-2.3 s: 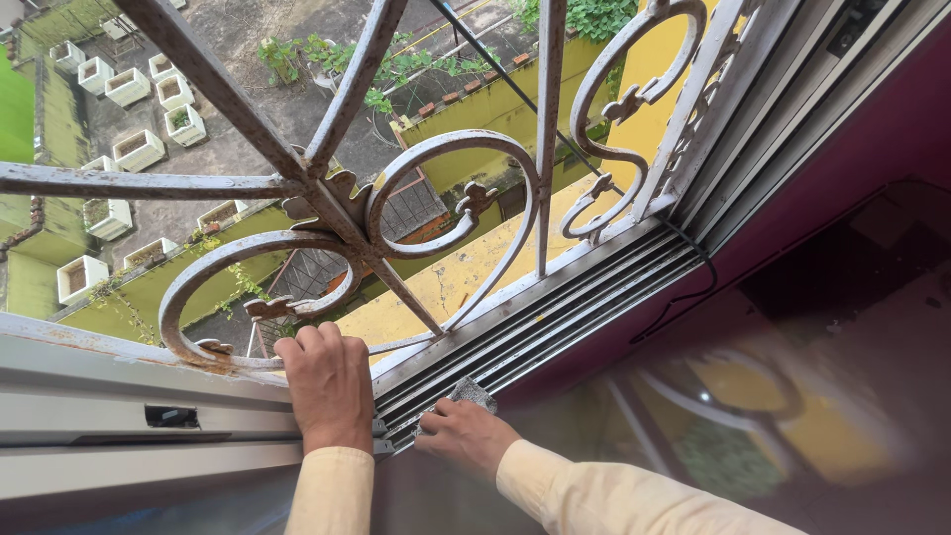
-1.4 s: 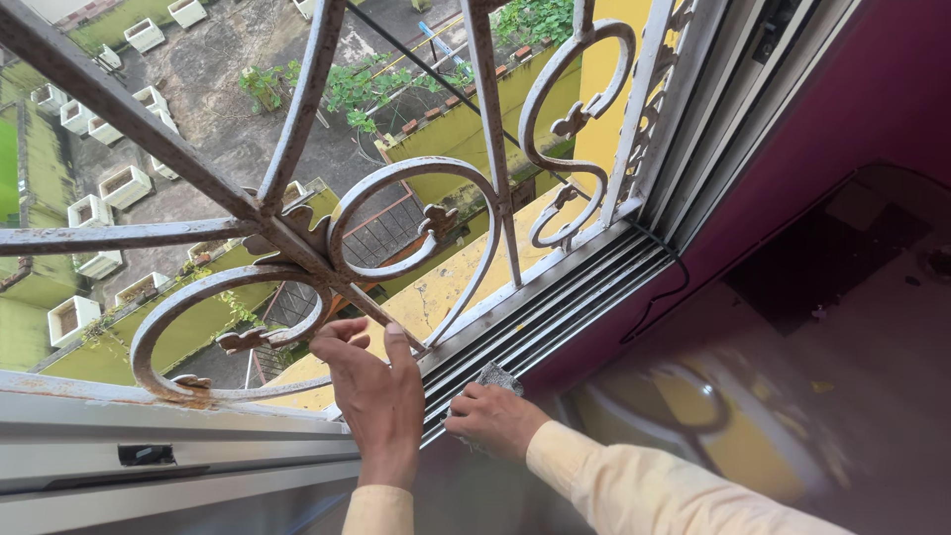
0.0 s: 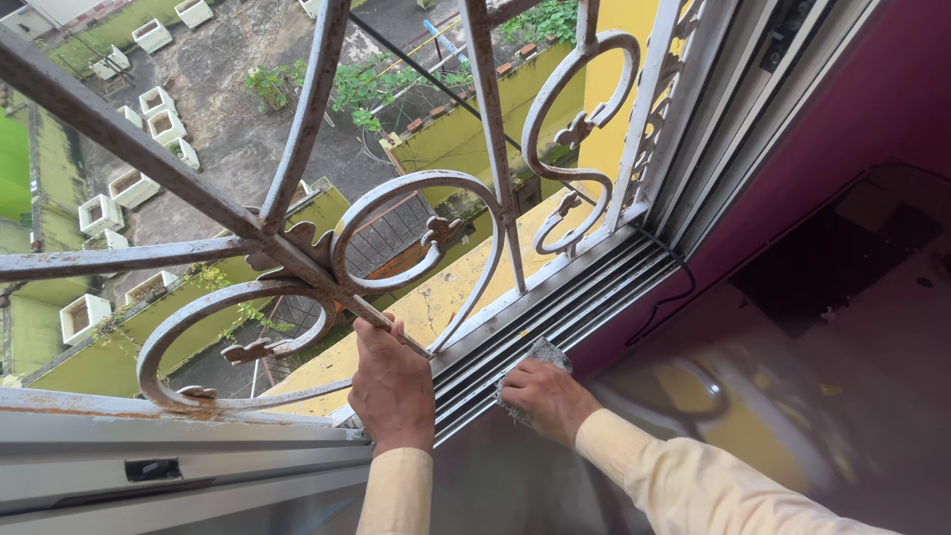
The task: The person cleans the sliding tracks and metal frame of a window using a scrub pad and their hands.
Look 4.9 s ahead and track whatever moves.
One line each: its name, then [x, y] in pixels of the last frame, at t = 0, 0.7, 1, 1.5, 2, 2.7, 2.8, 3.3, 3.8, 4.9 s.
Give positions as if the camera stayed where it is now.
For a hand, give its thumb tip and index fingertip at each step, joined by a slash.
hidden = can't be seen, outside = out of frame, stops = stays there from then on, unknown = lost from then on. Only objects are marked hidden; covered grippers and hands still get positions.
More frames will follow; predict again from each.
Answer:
grey frayed scrub pad: [538, 366] [550, 358] [558, 356] [560, 350] [558, 350] [534, 318] [538, 306] [544, 238] [524, 292] [470, 339]
left hand: [393, 323]/[380, 321] [397, 325]/[377, 322] [396, 325]/[377, 323] [398, 326]/[371, 319] [393, 319]/[382, 317] [375, 234]/[362, 230] [370, 209]/[357, 204] [332, 84]/[303, 72] [350, 170]/[332, 96] [297, 365]/[248, 412]
right hand: [519, 406]/[509, 399] [540, 396]/[531, 387] [548, 394]/[531, 385] [552, 382]/[535, 382] [546, 388]/[539, 382] [538, 323]/[533, 313] [542, 312]/[539, 303] [552, 250]/[538, 217] [498, 300]/[503, 277] [457, 345]/[453, 351]

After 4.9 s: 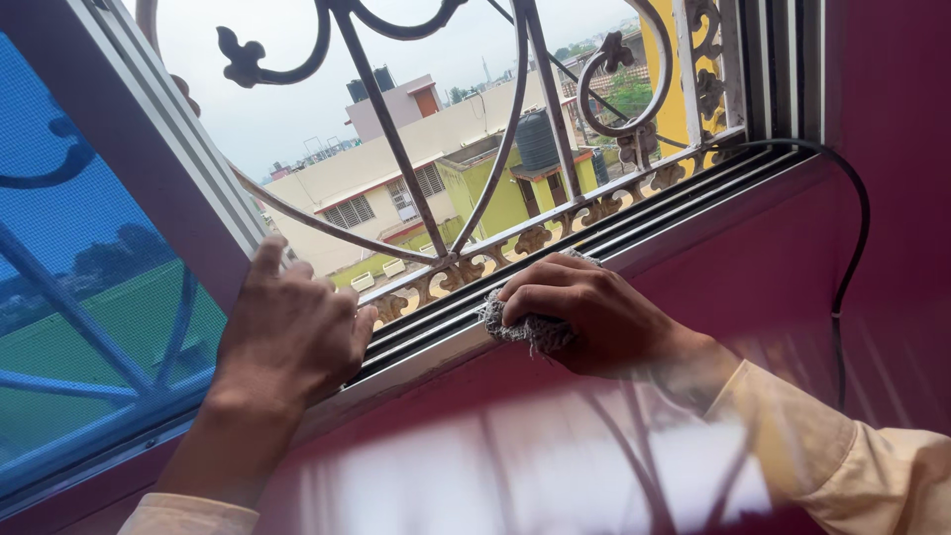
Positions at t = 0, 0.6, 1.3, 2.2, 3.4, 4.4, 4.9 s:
grey frayed scrub pad: [528, 321] [496, 318] [432, 361] [420, 375] [442, 355] [455, 337] [424, 335]
left hand: [366, 306]/[321, 349] [365, 354]/[338, 353] [347, 375]/[352, 346] [345, 372]/[353, 340] [346, 353]/[353, 340] [330, 371]/[340, 345] [398, 389]/[381, 379]
right hand: [515, 332]/[506, 324] [484, 342]/[476, 334] [430, 377]/[405, 371] [421, 391]/[393, 381] [435, 362]/[413, 352] [448, 351]/[421, 341] [416, 343]/[408, 306]

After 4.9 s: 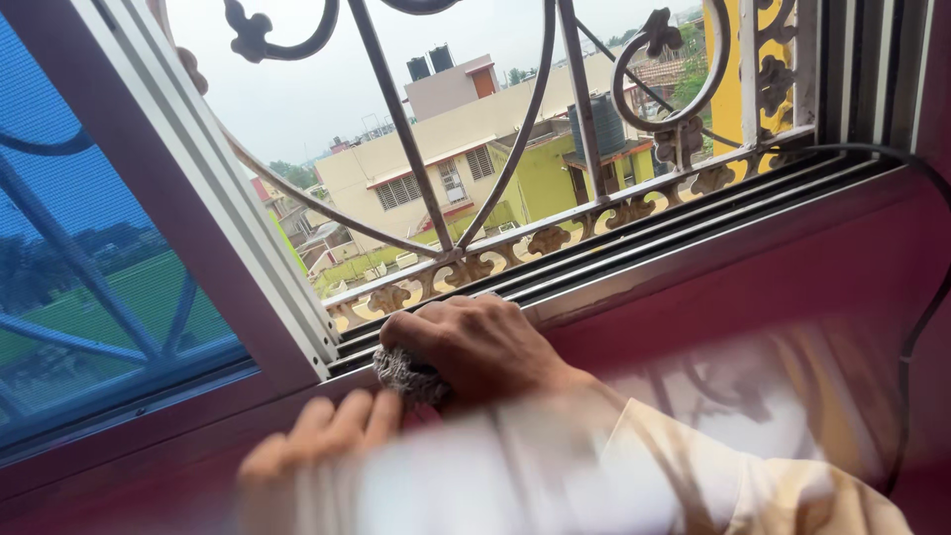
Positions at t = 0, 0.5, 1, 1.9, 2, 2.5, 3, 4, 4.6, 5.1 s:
grey frayed scrub pad: [409, 372] [365, 382] [361, 384] [441, 367] [450, 367] [501, 370] [514, 372] [540, 379] [530, 377] [519, 376]
left hand: [380, 424]/[366, 410] [425, 394]/[418, 382] [414, 363]/[412, 346] [409, 358]/[400, 340] [412, 352]/[402, 333] [423, 377]/[422, 379] [476, 394]/[476, 327] [528, 496]/[504, 410] outside/[499, 507] outside/[485, 479]
right hand: [400, 380]/[395, 340] [370, 376]/[386, 359] [375, 407]/[378, 372] [423, 383]/[420, 339] [430, 386]/[425, 342] [505, 373]/[482, 352] [527, 382]/[513, 354] [542, 403]/[533, 364] [537, 391]/[518, 369] [527, 397]/[509, 373]

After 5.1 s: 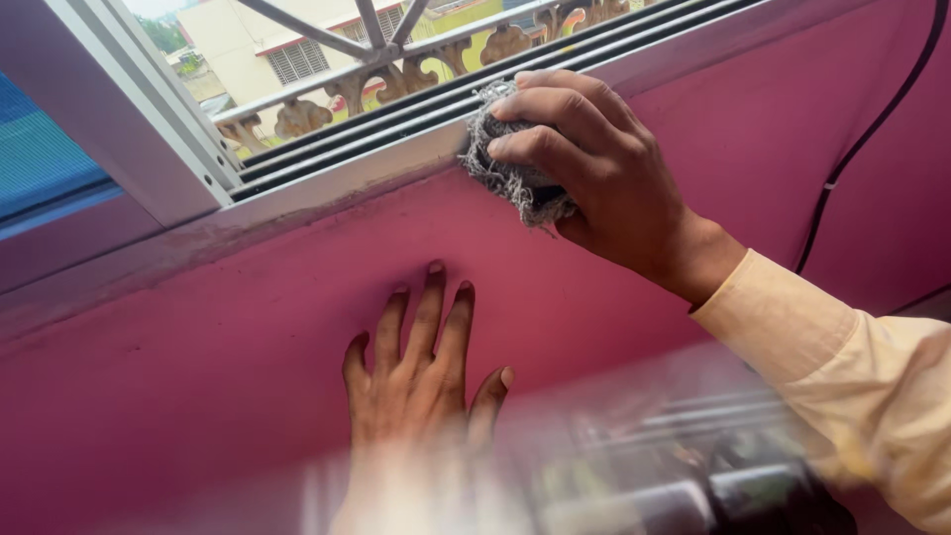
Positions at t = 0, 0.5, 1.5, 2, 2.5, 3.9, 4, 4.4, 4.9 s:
grey frayed scrub pad: [511, 158] [526, 145] [562, 132] [607, 98] [616, 99] [363, 160] [385, 141] [292, 174] [213, 206]
left hand: [502, 374]/[459, 285] [457, 272]/[429, 187] [410, 144]/[423, 151] [479, 97]/[484, 59] [487, 43]/outside [142, 137]/[192, 167] [138, 163]/[175, 207] [107, 138]/[187, 138] [133, 160]/[209, 121]
right hand: [515, 188]/[503, 147] [530, 172]/[513, 114] [563, 150]/[557, 99] [597, 110]/[585, 64] [609, 114]/[601, 70] [372, 169]/[327, 142] [384, 155]/[331, 125] [306, 186]/[252, 143] [233, 207]/[147, 170]

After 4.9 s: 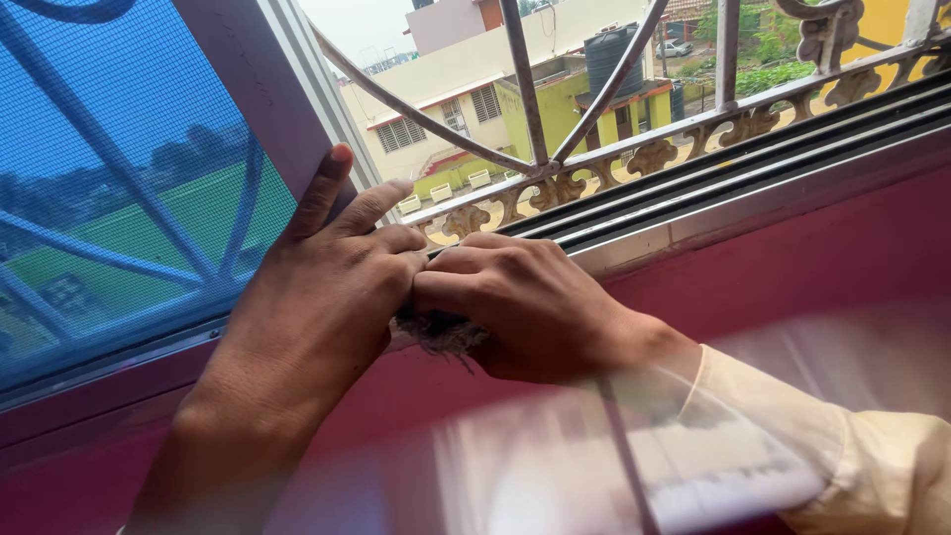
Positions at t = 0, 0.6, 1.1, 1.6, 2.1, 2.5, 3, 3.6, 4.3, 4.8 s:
grey frayed scrub pad: [441, 327] [456, 326] [474, 319] [473, 325] [478, 316] [552, 297] [688, 267] [689, 266] [736, 275] [766, 236]
left hand: [385, 287]/[434, 257] [388, 284]/[427, 267] [378, 294]/[414, 282] [399, 310]/[440, 234] [374, 288]/[428, 277] [455, 271]/[503, 255] [591, 245]/[582, 263] [606, 227]/[616, 207] [617, 249]/[618, 241] [652, 222]/[642, 229]
right hand: [450, 326]/[408, 301] [469, 324]/[426, 288] [488, 325]/[453, 301] [491, 321]/[460, 304] [487, 313]/[458, 300] [569, 303]/[536, 282] [692, 279]/[661, 256] [693, 283]/[673, 245] [721, 274]/[717, 259] [768, 246]/[751, 224]

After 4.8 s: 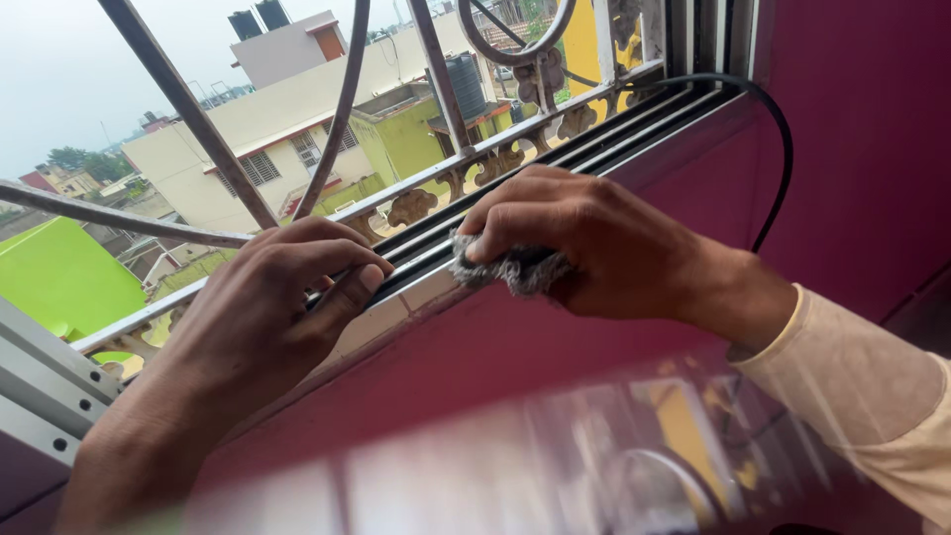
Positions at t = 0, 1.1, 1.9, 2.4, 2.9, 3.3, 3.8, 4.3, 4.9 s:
grey frayed scrub pad: [505, 267] [546, 275] [574, 252] [593, 239] [610, 223] [594, 233] [682, 166] [678, 167] [692, 164]
left hand: [387, 275]/[391, 280] [394, 321]/[395, 323] [377, 323]/[377, 317] [489, 267]/[503, 260] [478, 258]/[504, 248] [454, 286]/[480, 275] [456, 269]/[490, 282] [461, 262]/[487, 278] [467, 261]/[490, 273]
right hand: [515, 274]/[483, 261] [527, 271]/[518, 272] [555, 254]/[553, 235] [579, 240]/[565, 227] [590, 223]/[589, 199] [589, 223]/[585, 214] [665, 179]/[652, 156] [696, 168]/[658, 149] [691, 174]/[666, 149]

